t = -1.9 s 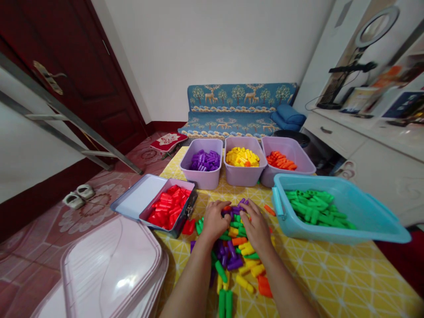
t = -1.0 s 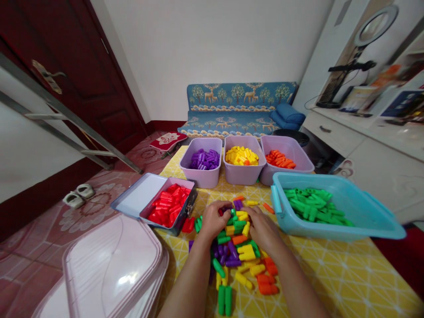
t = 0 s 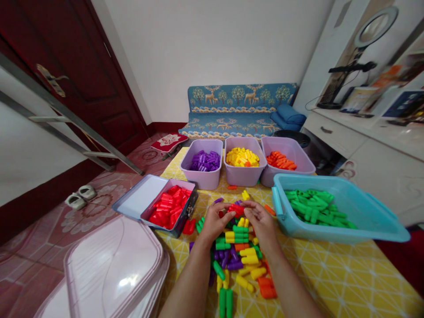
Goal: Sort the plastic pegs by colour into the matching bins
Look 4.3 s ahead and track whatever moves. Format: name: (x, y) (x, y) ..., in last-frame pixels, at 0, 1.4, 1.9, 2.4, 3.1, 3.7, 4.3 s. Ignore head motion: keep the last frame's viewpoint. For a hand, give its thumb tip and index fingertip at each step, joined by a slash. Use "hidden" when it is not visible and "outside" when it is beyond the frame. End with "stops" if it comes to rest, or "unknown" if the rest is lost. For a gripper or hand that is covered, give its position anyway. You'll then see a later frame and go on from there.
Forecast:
red plastic peg: (236, 210) (226, 200) hidden hidden hidden hidden hidden
purple plastic pegs: hidden (237, 209) (237, 209) (237, 210) (235, 211) (238, 207) (212, 181)
left hand: (236, 212)/(236, 208) (224, 200)/(224, 198) (195, 188)/(202, 181) (231, 220)/(238, 208) (237, 218)/(239, 214) (238, 209)/(239, 205) (218, 182)/(216, 176)
right hand: (245, 209)/(244, 205) (246, 210)/(244, 209) (247, 209)/(247, 207) (245, 212)/(240, 208) (242, 211)/(241, 216) (243, 211)/(243, 206) (245, 210)/(244, 204)

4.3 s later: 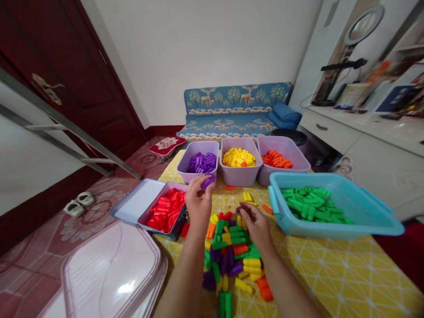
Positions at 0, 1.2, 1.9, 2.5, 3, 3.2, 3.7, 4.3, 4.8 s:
orange plastic peg: (211, 231) (222, 218) (237, 210) (238, 210) (267, 168) hidden hidden hidden hidden
pile of mixed-colour pegs: (234, 253) (234, 253) (234, 253) (234, 253) (234, 253) (234, 253) (236, 252) (231, 243) (234, 242)
left hand: (213, 183)/(211, 177) (217, 221)/(222, 210) (226, 213)/(230, 208) (232, 212)/(233, 207) (230, 212)/(233, 210) (230, 212)/(232, 209) (224, 210)/(227, 207) (224, 209)/(228, 200) (239, 222)/(237, 212)
right hand: (242, 210)/(241, 205) (239, 212)/(236, 208) (241, 212)/(241, 208) (242, 211)/(241, 201) (270, 169)/(272, 162) (280, 159)/(294, 149) (257, 304)/(257, 257) (230, 223)/(232, 202) (246, 214)/(247, 211)

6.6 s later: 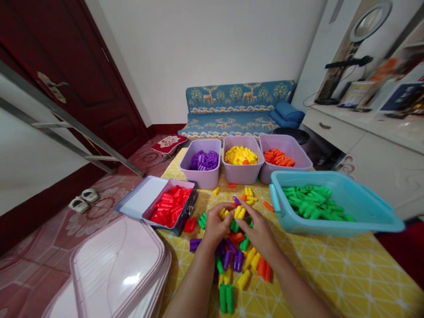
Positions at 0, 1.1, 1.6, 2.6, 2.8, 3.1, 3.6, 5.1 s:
left hand: (233, 212)/(235, 208) (218, 208)/(220, 200) (232, 220)/(234, 209) (236, 213)/(236, 221) (234, 210)/(236, 216) (238, 216)/(239, 213) (235, 213)/(237, 207) (231, 209)/(232, 210)
right hand: (240, 218)/(240, 202) (245, 218)/(239, 210) (243, 228)/(235, 208) (238, 221)/(238, 213) (237, 222)/(241, 220) (244, 214)/(247, 207) (286, 199)/(287, 192) (238, 221)/(238, 214)

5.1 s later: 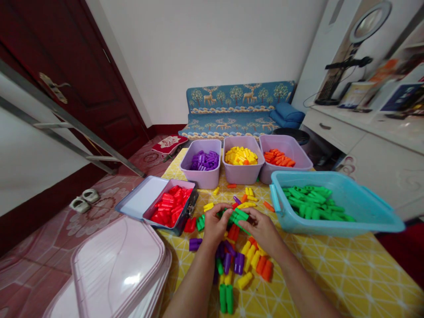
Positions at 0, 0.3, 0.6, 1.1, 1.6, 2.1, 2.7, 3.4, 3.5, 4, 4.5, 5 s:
green plastic peg: (240, 216) (246, 213) (237, 210) (236, 224) (246, 207) hidden hidden hidden hidden hidden hidden hidden
left hand: (231, 210)/(232, 210) (220, 204)/(223, 207) (235, 214)/(234, 208) (224, 206)/(224, 215) (231, 213)/(228, 221) (229, 209)/(230, 212) (220, 204)/(223, 205) (229, 211)/(231, 209) (228, 212)/(231, 208) (234, 221)/(238, 207) (234, 219)/(239, 211) (234, 215)/(236, 213)
right hand: (238, 221)/(238, 214) (245, 213)/(243, 211) (236, 224)/(234, 213) (239, 220)/(239, 226) (251, 209)/(247, 202) (242, 214)/(243, 220) (238, 227)/(230, 215) (294, 195)/(283, 188) (281, 198)/(271, 188) (243, 224)/(238, 204) (241, 221)/(239, 207) (243, 223)/(237, 211)

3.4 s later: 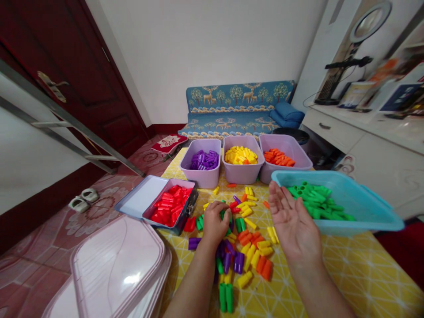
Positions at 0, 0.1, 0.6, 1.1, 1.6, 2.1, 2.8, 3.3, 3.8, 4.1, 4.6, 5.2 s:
red plastic peg: hidden hidden hidden (236, 214) (230, 210) (227, 204) hidden hidden hidden hidden hidden hidden
green plastic peg: hidden hidden hidden hidden hidden hidden hidden (238, 213) (241, 212) (250, 209) hidden hidden
left hand: (228, 210)/(231, 209) (228, 211)/(231, 207) (234, 220)/(238, 206) (234, 218)/(238, 211) (234, 214)/(235, 213) (231, 207)/(228, 199) (212, 199)/(213, 190) (233, 221)/(234, 204) (235, 215)/(234, 206) (231, 214)/(234, 208) (229, 215)/(236, 208) (222, 205)/(223, 201)
right hand: (293, 194)/(283, 188) (281, 197)/(270, 187) (243, 223)/(237, 204) (241, 220)/(238, 207) (243, 223)/(237, 210) (244, 214)/(244, 209) (246, 213)/(243, 210) (236, 221)/(236, 207) (243, 216)/(241, 213) (250, 213)/(248, 210) (314, 193)/(293, 187) (239, 205)/(244, 192)

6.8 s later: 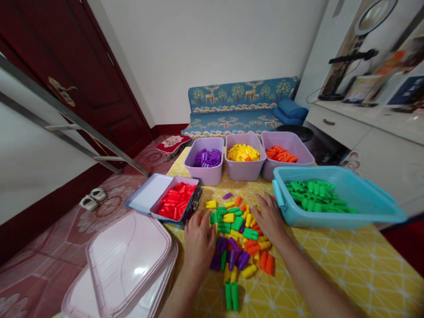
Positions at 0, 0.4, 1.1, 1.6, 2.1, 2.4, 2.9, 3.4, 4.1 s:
pile of mixed-colour pegs: (237, 238) (236, 236) (240, 237) (240, 223) stops
left hand: (211, 224)/(211, 212) (219, 224)/(218, 213) (238, 316)/(232, 236) (242, 233)/(244, 210) (234, 215)/(241, 196) (233, 212)/(238, 199) (240, 210)/(240, 204) (233, 203)/(236, 199) (225, 209)/(232, 201)
right hand: (253, 204)/(256, 194) (254, 204)/(255, 195) (259, 263)/(258, 227) (250, 229)/(248, 211) (242, 214)/(239, 198) (242, 210)/(242, 199) (246, 202)/(247, 195) (291, 187)/(281, 178) (246, 219)/(237, 208)

